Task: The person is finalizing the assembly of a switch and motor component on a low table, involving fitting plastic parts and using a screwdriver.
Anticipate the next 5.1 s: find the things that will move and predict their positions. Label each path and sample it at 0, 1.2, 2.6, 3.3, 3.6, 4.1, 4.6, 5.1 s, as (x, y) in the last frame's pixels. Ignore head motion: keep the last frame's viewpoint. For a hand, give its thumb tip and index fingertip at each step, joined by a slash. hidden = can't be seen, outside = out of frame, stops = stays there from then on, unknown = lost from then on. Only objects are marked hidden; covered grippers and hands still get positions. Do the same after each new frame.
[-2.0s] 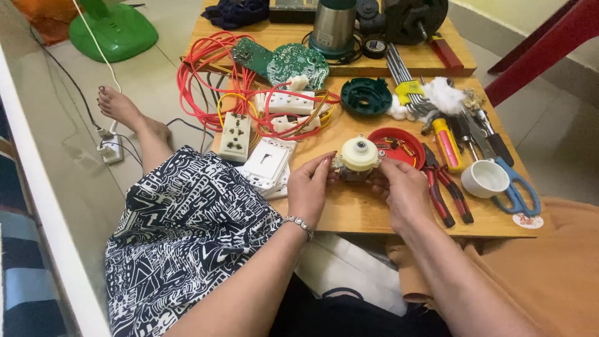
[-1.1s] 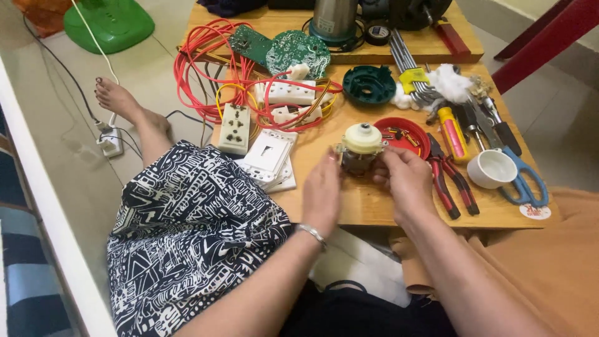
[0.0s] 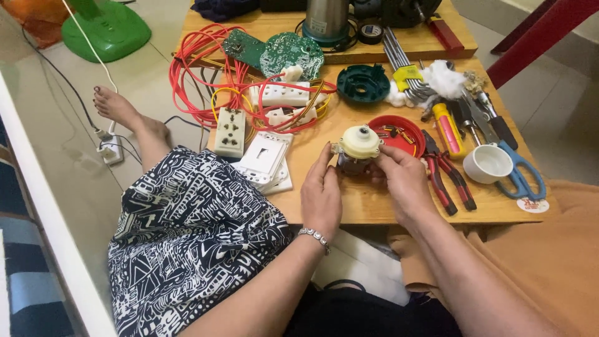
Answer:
small electric motor with cream plastic gear cap: (358, 150) (359, 149) (368, 182) (313, 150) (336, 157) (336, 157) (371, 155) (374, 166)
dark green round plastic housing: (362, 83) (362, 83) (398, 116) (371, 198) (365, 192) (374, 195) stops
left hand: (330, 170)/(328, 142) (367, 182)/(346, 129) (400, 194)/(364, 165) (348, 157)/(309, 136) (366, 173)/(330, 144) (364, 172)/(329, 141) (391, 180)/(366, 142) (387, 194)/(368, 152)
right hand: (376, 155)/(374, 147) (380, 155)/(375, 148) (421, 132)/(423, 129) (392, 170)/(382, 158) (382, 169)/(376, 156) (404, 158)/(400, 151) (409, 170)/(415, 162) (411, 165)/(405, 175)

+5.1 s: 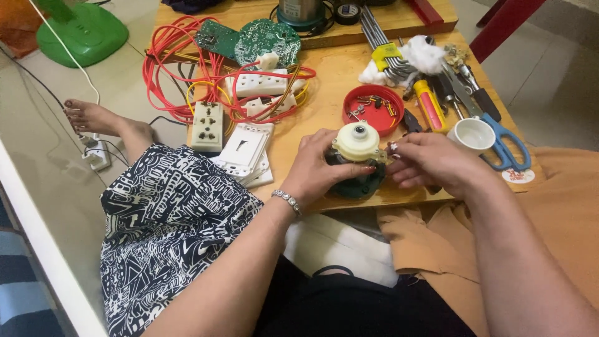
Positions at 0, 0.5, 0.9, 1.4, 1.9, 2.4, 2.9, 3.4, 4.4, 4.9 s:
small electric motor with cream plastic gear cap: (357, 147) (350, 151) stops
dark green round plastic housing: (357, 176) (352, 176) (351, 177) (350, 177) (350, 177) (347, 176) stops
left hand: (371, 173)/(351, 133) (367, 175)/(346, 139) (367, 176)/(346, 139) (362, 173)/(339, 139) (366, 174)/(343, 136) (361, 174)/(326, 122) (345, 176)/(328, 144) (344, 180)/(318, 158) (338, 181)/(318, 155) (338, 180)/(317, 156)
right hand: (395, 143)/(391, 155) (376, 150)/(378, 151) (376, 151)/(376, 146) (378, 155)/(377, 147) (376, 154)/(376, 147) (373, 148)/(374, 148) (377, 147)/(373, 146) (375, 150)/(373, 149) (344, 186)/(350, 147) (348, 180)/(351, 147)

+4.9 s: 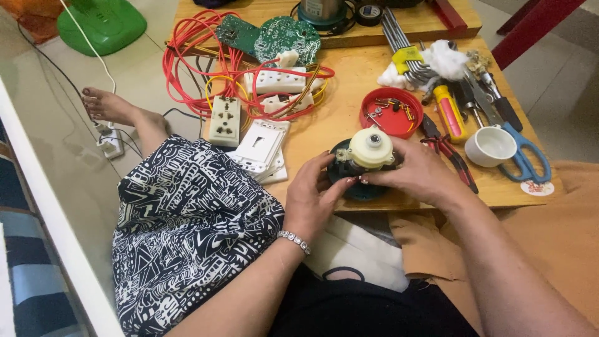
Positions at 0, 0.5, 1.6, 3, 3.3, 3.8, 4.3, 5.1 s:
small electric motor with cream plastic gear cap: (367, 154) (366, 155) (367, 153) (372, 133) (368, 137) (359, 119) (377, 115) (374, 143)
left hand: (354, 181)/(333, 155) (348, 173)/(335, 155) (352, 174)/(336, 153) (368, 160)/(333, 115) (373, 157)/(343, 97) (357, 119)/(335, 100) (384, 141)/(347, 101) (362, 188)/(333, 143)
right hand: (365, 181)/(368, 148) (361, 183)/(368, 152) (363, 181)/(368, 152) (374, 159)/(394, 110) (368, 165)/(382, 104) (381, 149)/(383, 109) (397, 126)/(400, 99) (372, 156)/(386, 117)

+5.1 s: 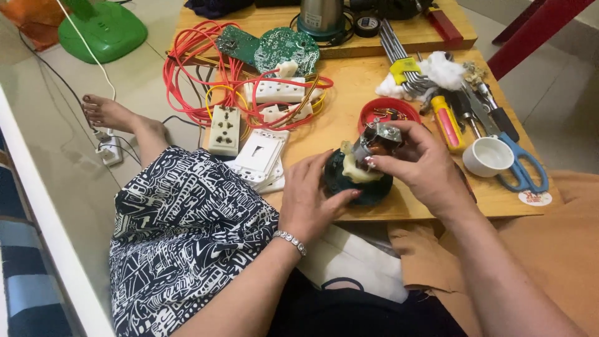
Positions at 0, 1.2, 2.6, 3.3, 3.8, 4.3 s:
small electric motor with cream plastic gear cap: (373, 151) (363, 161) stops
left hand: (360, 196)/(331, 150) (356, 190)/(333, 157) (364, 194)/(332, 153) (370, 205)/(332, 154) stops
right hand: (370, 164)/(384, 125) (363, 177)/(368, 136) (370, 173)/(375, 135) (380, 179)/(384, 143) (381, 177)/(385, 146) (389, 178)/(391, 151)

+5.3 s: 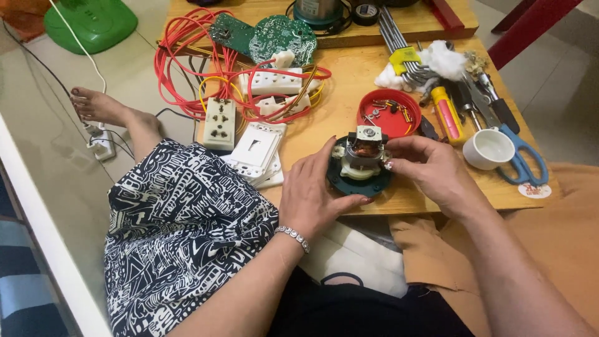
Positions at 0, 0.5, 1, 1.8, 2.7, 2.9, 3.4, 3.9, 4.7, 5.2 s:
small electric motor with cream plastic gear cap: (363, 152) (362, 153) (362, 152) (356, 141) (353, 141) (353, 142) (354, 139) stops
dark green round plastic housing: (358, 171) (357, 170) (358, 170) (348, 161) (354, 158) stops
left hand: (371, 201)/(333, 136) (370, 197)/(332, 135) (366, 203)/(330, 134) (362, 191)/(328, 135) (369, 177)/(340, 123) (368, 176)/(340, 122) (368, 172)/(339, 123) (369, 172)/(340, 124) (372, 177)/(336, 118) (373, 178)/(336, 125)
right hand: (389, 169)/(389, 144) (389, 169)/(389, 149) (400, 175)/(390, 156) (365, 182)/(370, 167) (353, 143)/(354, 107) (353, 148)/(356, 108) (354, 148)/(356, 108) (359, 150)/(359, 110) (359, 151)/(359, 109) (371, 148)/(371, 119)

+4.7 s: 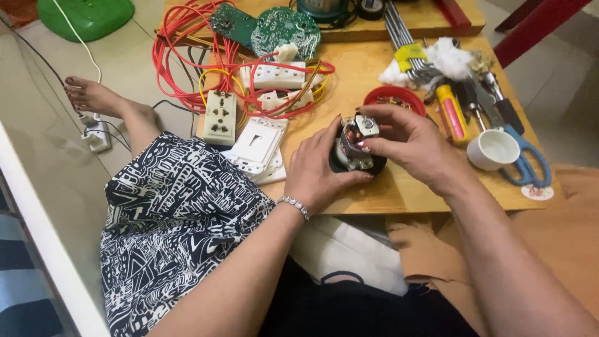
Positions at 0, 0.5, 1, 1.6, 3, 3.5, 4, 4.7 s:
right hand: (362, 151)/(363, 109) (373, 149)/(374, 119) (371, 146)/(375, 118) (373, 149)/(377, 120) (373, 152)/(377, 121) (371, 150)/(374, 119) (372, 152)/(375, 119) (393, 163)/(387, 138)

